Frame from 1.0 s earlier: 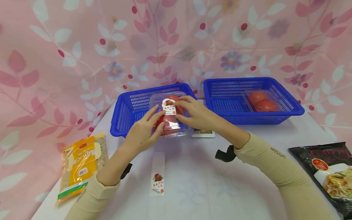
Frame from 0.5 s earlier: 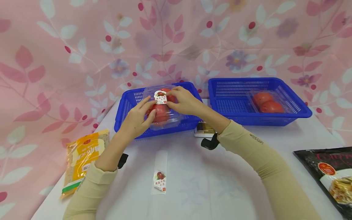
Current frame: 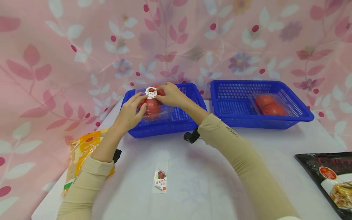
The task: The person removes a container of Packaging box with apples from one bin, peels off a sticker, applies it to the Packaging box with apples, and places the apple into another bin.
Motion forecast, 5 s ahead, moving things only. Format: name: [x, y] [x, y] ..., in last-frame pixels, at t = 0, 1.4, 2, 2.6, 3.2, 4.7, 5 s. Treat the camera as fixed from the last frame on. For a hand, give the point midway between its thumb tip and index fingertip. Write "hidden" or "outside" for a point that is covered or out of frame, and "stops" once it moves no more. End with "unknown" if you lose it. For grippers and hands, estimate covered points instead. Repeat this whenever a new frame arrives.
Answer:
clear plastic box of red apples: [152, 104] [149, 115] stops
left hand: [146, 100] [142, 114] [143, 116] [143, 115] [143, 112] [172, 103] [178, 102]
right hand: [155, 94] [151, 109] [150, 111] [150, 111] [153, 108] [179, 102] [184, 101]

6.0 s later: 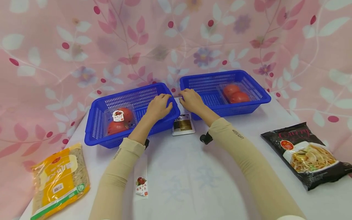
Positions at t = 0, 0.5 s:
left hand: [170, 100] [182, 94]
right hand: [178, 97] [191, 93]

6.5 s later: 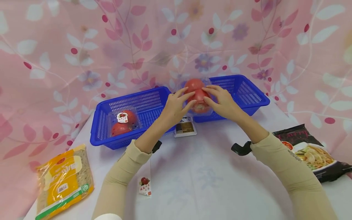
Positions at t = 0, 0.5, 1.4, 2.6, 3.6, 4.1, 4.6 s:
clear plastic box of red apples: [197, 96] [195, 107] [194, 139] [188, 151] stops
left hand: [195, 97] [192, 115] [187, 155] [181, 167] [177, 168] [168, 166] [147, 165]
right hand: [203, 94] [202, 108] [203, 148] [196, 160] [197, 160] [191, 159] [175, 164]

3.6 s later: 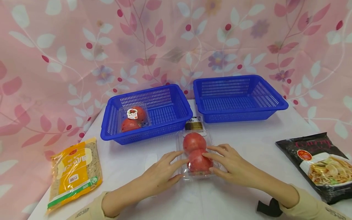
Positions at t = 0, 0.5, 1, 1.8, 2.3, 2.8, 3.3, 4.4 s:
fruit label sticker: [151, 189] [151, 189] [151, 189] [151, 189] [149, 185] [149, 185] [150, 178] [167, 172]
white sticker backing strip: [151, 161] [151, 161] [151, 161] [151, 161] [149, 175] [150, 177] [150, 172] [163, 162]
left hand: [185, 169] [176, 167] [155, 164] [150, 168] [154, 171] [156, 173] [154, 166] [165, 157]
right hand: [206, 163] [199, 161] [182, 165] [165, 176] [163, 181] [163, 181] [163, 177] [168, 163]

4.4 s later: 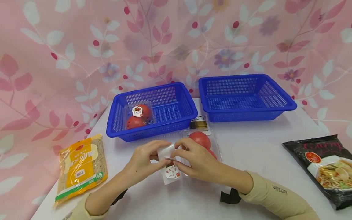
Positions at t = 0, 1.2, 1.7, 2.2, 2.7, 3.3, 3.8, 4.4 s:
fruit label sticker: [172, 170] [177, 166] [179, 173] [178, 174] [177, 174] [184, 165] [188, 156] [197, 145]
white sticker backing strip: [168, 161] [173, 156] [173, 167] [171, 166] [165, 158] [164, 163] [171, 153] [171, 153]
left hand: [169, 155] [171, 158] [166, 155] [164, 159] [163, 160] [158, 159] [155, 161] [162, 157]
right hand: [172, 162] [178, 162] [178, 165] [178, 167] [178, 167] [183, 159] [189, 151] [200, 141]

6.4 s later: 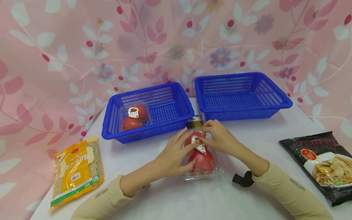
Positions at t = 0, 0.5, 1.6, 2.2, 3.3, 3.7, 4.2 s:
left hand: [196, 154] [194, 157] [193, 164] [192, 164] [191, 167] [192, 167] [195, 166]
right hand: [201, 142] [201, 142] [201, 142] [200, 144] [203, 153] [202, 154] [201, 156]

